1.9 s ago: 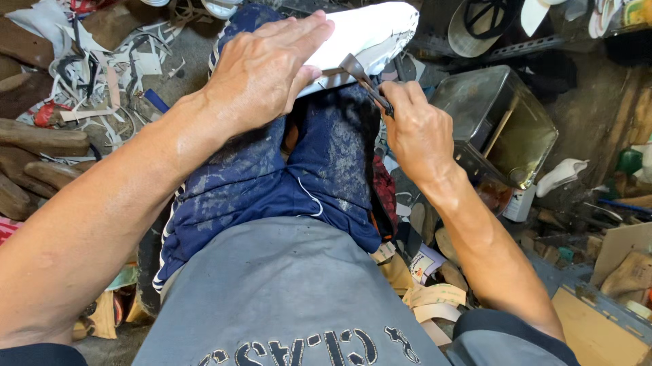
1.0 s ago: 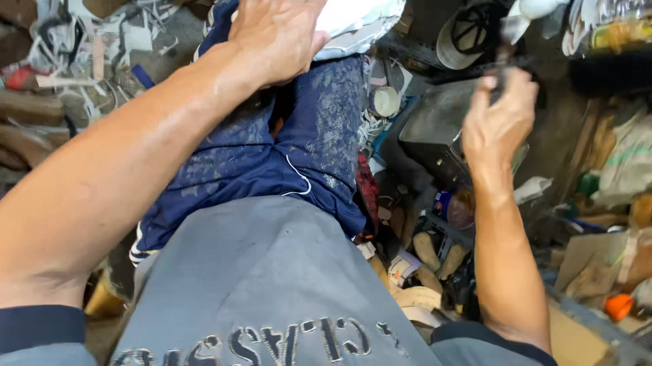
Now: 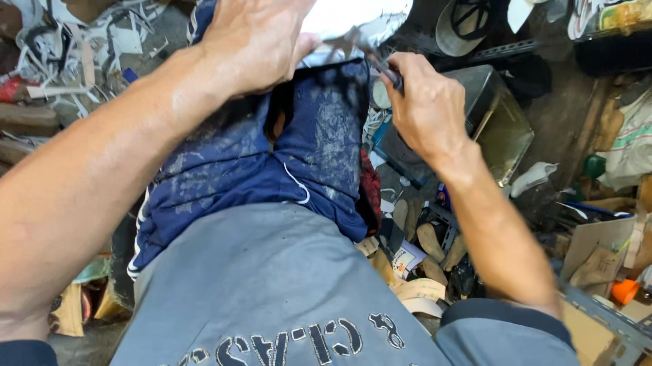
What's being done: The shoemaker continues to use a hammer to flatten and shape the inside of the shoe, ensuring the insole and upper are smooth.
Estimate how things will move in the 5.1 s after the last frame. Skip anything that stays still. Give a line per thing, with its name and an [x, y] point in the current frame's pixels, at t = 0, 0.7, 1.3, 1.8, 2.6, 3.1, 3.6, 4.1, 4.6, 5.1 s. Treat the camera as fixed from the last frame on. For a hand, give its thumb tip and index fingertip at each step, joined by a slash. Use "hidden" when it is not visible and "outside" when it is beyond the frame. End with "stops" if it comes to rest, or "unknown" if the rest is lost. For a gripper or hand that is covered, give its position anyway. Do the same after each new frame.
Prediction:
white slip-on shoe on a wooden last: [334, 26] [334, 23] [336, 16] [331, 26] [321, 23] [329, 26] [333, 26] [334, 37] [330, 41] [307, 66]
dark metal pincers: [379, 63] [365, 80] [369, 75] [354, 93] [418, 25] [368, 81] [368, 82] [357, 102] [360, 99] [321, 172]
right hand: [386, 81]/[393, 72] [391, 114]/[386, 89] [368, 84]/[375, 76] [357, 112]/[361, 109] [420, 36]/[408, 47] [380, 99]/[378, 90] [371, 89]/[376, 84] [361, 120]/[373, 129] [366, 115]/[372, 112] [385, 63]/[377, 46]

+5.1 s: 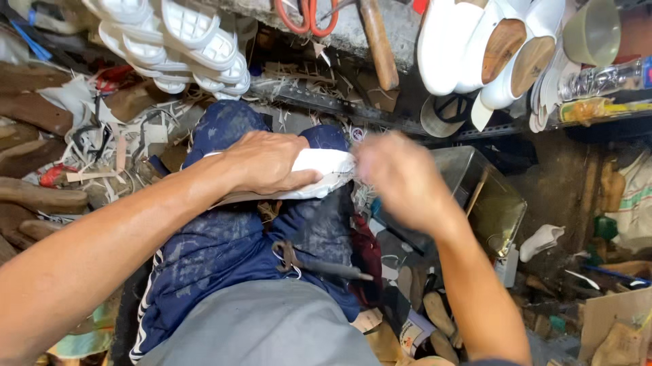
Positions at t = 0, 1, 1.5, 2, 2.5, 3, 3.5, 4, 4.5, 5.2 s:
white slip-on shoe on a wooden last: [297, 171] [278, 165] [279, 168] [283, 166] [289, 160] [280, 190] [286, 162] [295, 159] [299, 162] [298, 165]
cobbler's hammer with wooden handle: [377, 39] [362, 177] [377, 173] [305, 194] [299, 188] [396, 218] [426, 248] [269, 233] [410, 212] [404, 154]
left hand: [317, 176]/[302, 159] [297, 176]/[309, 154] [306, 162]/[314, 148] [308, 138]/[315, 144] [311, 135]/[323, 138] [246, 201]/[208, 144] [254, 203]/[237, 161] [238, 224]/[189, 152] [306, 196]/[296, 169] [309, 201]/[302, 178]
right hand: [357, 176]/[353, 159] [353, 174]/[354, 156] [361, 175]/[365, 192] [289, 192]/[298, 191] [274, 188]/[281, 179] [383, 219]/[378, 220] [413, 266]/[390, 251] [255, 257]/[253, 219] [388, 220]/[375, 220] [380, 163]/[369, 178]

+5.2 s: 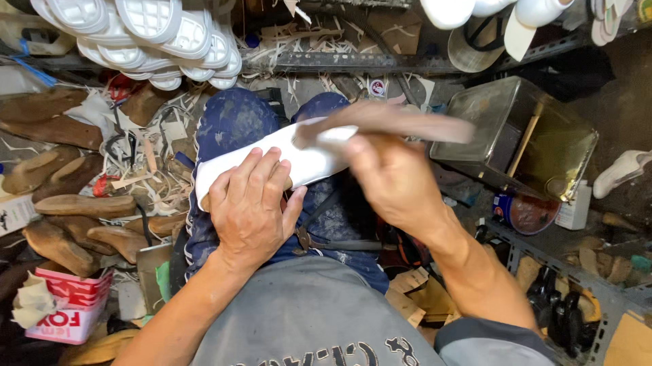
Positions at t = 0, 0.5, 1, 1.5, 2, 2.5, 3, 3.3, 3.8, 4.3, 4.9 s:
cobbler's hammer with wooden handle: [385, 130] [407, 155] [419, 176] [407, 183] [377, 184] [381, 162] [377, 150] [374, 199] [394, 201] [384, 173] [365, 199]
left hand: [301, 193]/[287, 171] [295, 181]/[283, 161] [296, 174]/[283, 156] [298, 175]/[286, 154] [303, 178]/[289, 156] [303, 182]/[289, 156] [301, 177]/[287, 149] [299, 171]/[283, 146] [303, 172]/[282, 150] [301, 175]/[281, 151] [293, 170]/[276, 150]
right hand: [361, 145]/[354, 163] [377, 167]/[379, 160] [379, 184]/[368, 157] [387, 184]/[386, 163] [377, 182]/[357, 155] [369, 168]/[364, 145] [360, 173]/[370, 167] [350, 202]/[363, 180] [366, 201]/[367, 181] [354, 168]/[349, 151] [343, 196]/[351, 190]

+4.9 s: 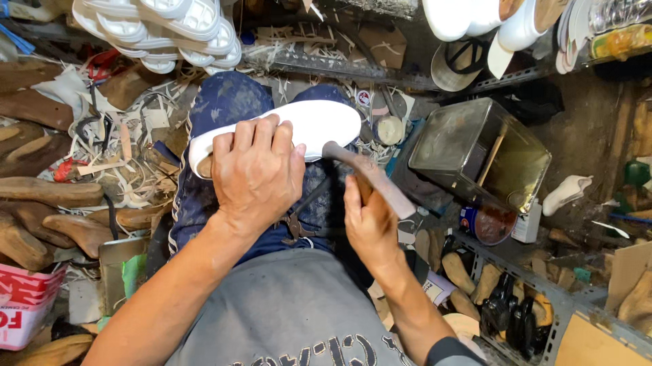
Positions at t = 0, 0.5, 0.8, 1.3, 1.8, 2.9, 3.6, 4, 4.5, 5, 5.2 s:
white slip-on shoe on a wooden last: [280, 132] [284, 131] [278, 134] [276, 134] [277, 132] [279, 129] [261, 122] [255, 147] [260, 149] [271, 147] [271, 145]
dark metal pincers: [318, 230] [318, 230] [318, 230] [318, 230] [318, 230] [318, 230] [318, 230] [322, 227] [401, 241] [354, 210] [355, 209]
cobbler's hammer with wooden handle: [369, 181] [399, 173] [386, 168] [399, 147] [376, 145] [391, 151] outside outside stops
left hand: [304, 147]/[287, 127] [308, 148]/[288, 134] [306, 151]/[288, 130] [307, 151]/[289, 129] [305, 151]/[288, 131] [307, 150]/[290, 130] [234, 137]/[264, 108] [199, 129]/[269, 109] [202, 134]/[278, 119] [206, 127]/[284, 116] [208, 125]/[285, 114]
right hand: [348, 177]/[354, 174] [372, 175]/[377, 164] [370, 165]/[375, 153] [353, 150]/[356, 142] [351, 156]/[359, 163] [365, 151]/[370, 145] outside [323, 212]/[346, 203] [409, 241]/[375, 242] [355, 207]/[341, 217] [356, 206]/[341, 217]

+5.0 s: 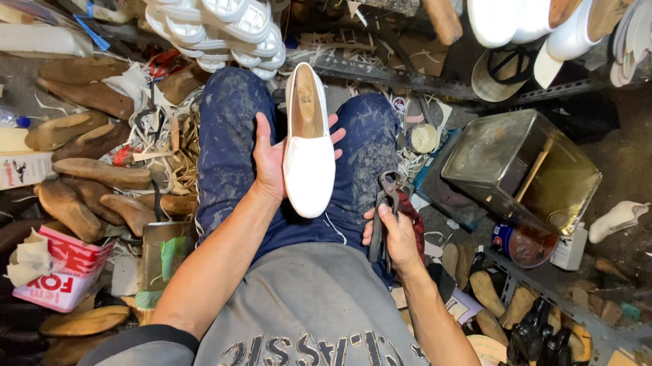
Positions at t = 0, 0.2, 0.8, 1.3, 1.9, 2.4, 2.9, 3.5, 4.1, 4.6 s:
white slip-on shoe on a wooden last: [309, 142] [309, 141] [307, 138] [307, 137] [309, 147] [308, 143] [286, 123] [306, 148] [299, 135] [266, 131]
dark metal pincers: [383, 211] [383, 210] [383, 210] [384, 209] [384, 210] [383, 209] [385, 211] [383, 208] [386, 204] [343, 176]
left hand: [253, 119]/[323, 114] [255, 117]/[325, 112] [257, 114]/[322, 113] [257, 114]/[322, 112] [262, 120]/[331, 114] [260, 115]/[328, 114] [211, 117]/[279, 86] [252, 128]/[327, 127] [258, 135]/[280, 110] [247, 147]/[215, 117]
right hand: [384, 209]/[368, 218] [384, 208]/[369, 218] [385, 208]/[370, 218] [384, 208]/[369, 218] [383, 207]/[368, 219] [384, 206]/[369, 218] [384, 205]/[369, 217] [386, 206]/[371, 218] [380, 206]/[369, 214] [345, 188]/[333, 201]

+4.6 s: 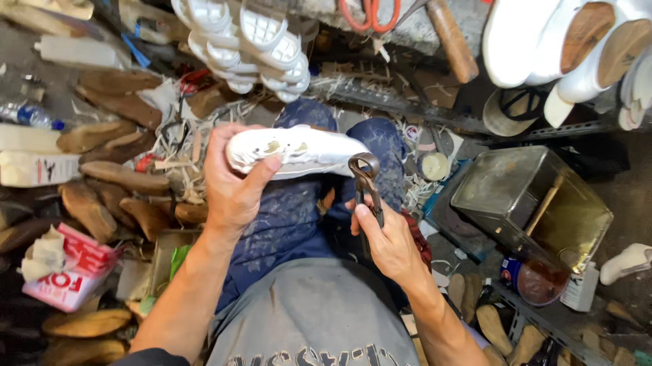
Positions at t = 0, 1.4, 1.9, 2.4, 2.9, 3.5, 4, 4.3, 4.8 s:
white slip-on shoe on a wooden last: [295, 153] [356, 190] [332, 186] [338, 195] [339, 198] [342, 205] [345, 199] [343, 196] [349, 195]
dark metal pincers: [367, 198] hidden [354, 252] [354, 252] [354, 252] [354, 252] hidden hidden hidden
cobbler's hammer with wooden handle: [446, 28] [446, 28] [446, 28] [446, 28] [441, 18] [459, 192] [396, 199] [387, 181] [390, 186]
left hand: [278, 166]/[250, 137] [295, 214]/[314, 165] [292, 172]/[343, 172] [313, 189]/[340, 182] [344, 183]/[345, 154] [338, 168]/[349, 158] [352, 134]/[384, 140] [353, 134]/[382, 139] [365, 133]/[387, 141]
right hand: [363, 210]/[350, 223] [400, 268]/[401, 215] [367, 219]/[383, 198] [395, 193]/[393, 184] [436, 29]/[454, 6] [447, 171]/[446, 147] [362, 201]/[368, 178] [353, 186]/[360, 165] [360, 189]/[365, 171]

